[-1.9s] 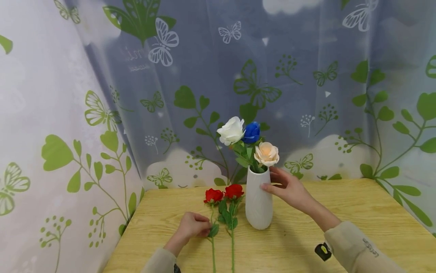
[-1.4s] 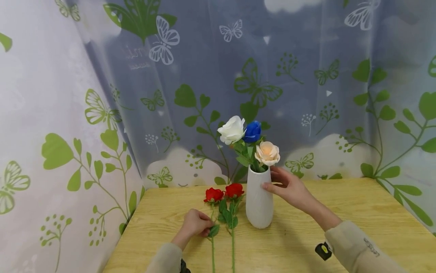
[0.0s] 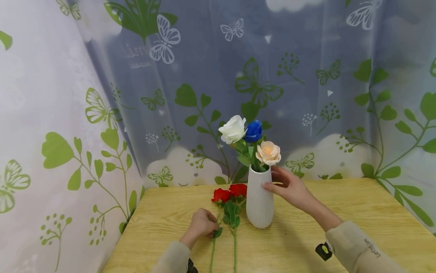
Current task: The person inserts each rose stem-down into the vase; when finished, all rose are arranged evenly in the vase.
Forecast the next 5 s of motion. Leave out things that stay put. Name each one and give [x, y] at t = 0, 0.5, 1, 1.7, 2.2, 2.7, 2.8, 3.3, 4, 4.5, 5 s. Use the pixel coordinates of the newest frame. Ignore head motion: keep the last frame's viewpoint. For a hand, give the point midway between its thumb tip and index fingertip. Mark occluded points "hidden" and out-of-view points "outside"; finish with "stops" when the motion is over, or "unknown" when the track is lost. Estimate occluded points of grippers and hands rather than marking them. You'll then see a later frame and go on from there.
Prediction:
red rose with green stem: [218, 219] [216, 216] [207, 207] [189, 167] [161, 153] [158, 146] [160, 143] [178, 139] [214, 138] [236, 145] [240, 145]
left hand: [218, 221] [218, 219] [210, 204] [195, 170] [172, 155] [168, 145] [171, 143] [189, 139] [220, 141] [241, 149] [245, 150]

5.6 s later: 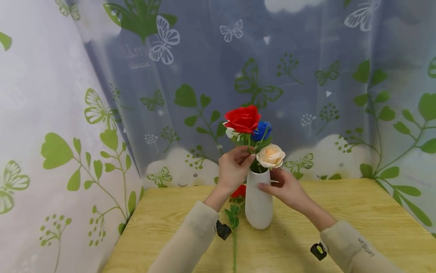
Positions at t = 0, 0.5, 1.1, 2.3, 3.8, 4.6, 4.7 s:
red rose with green stem: [249, 146] [249, 145] [258, 150] stops
left hand: [254, 152] [250, 146] [255, 151] [244, 150] [230, 212] [235, 222] [236, 222]

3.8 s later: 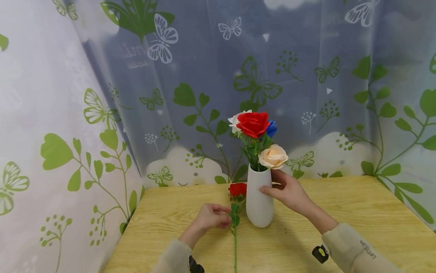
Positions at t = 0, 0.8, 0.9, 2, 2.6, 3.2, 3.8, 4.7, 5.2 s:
red rose with green stem: [235, 216] [236, 216] [236, 216] [222, 197] [196, 159] [180, 146] [196, 132] [223, 122] [243, 146]
left hand: [230, 211] [236, 220] [237, 221] [223, 197] [203, 160] [190, 145] [208, 135] [233, 134] [249, 156]

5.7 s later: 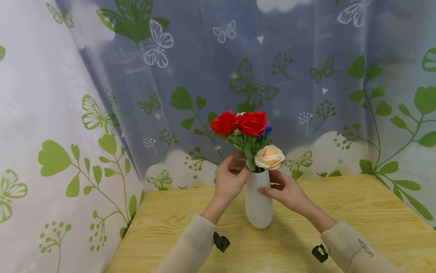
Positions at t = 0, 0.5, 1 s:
left hand: [246, 160] [241, 152] [244, 160]

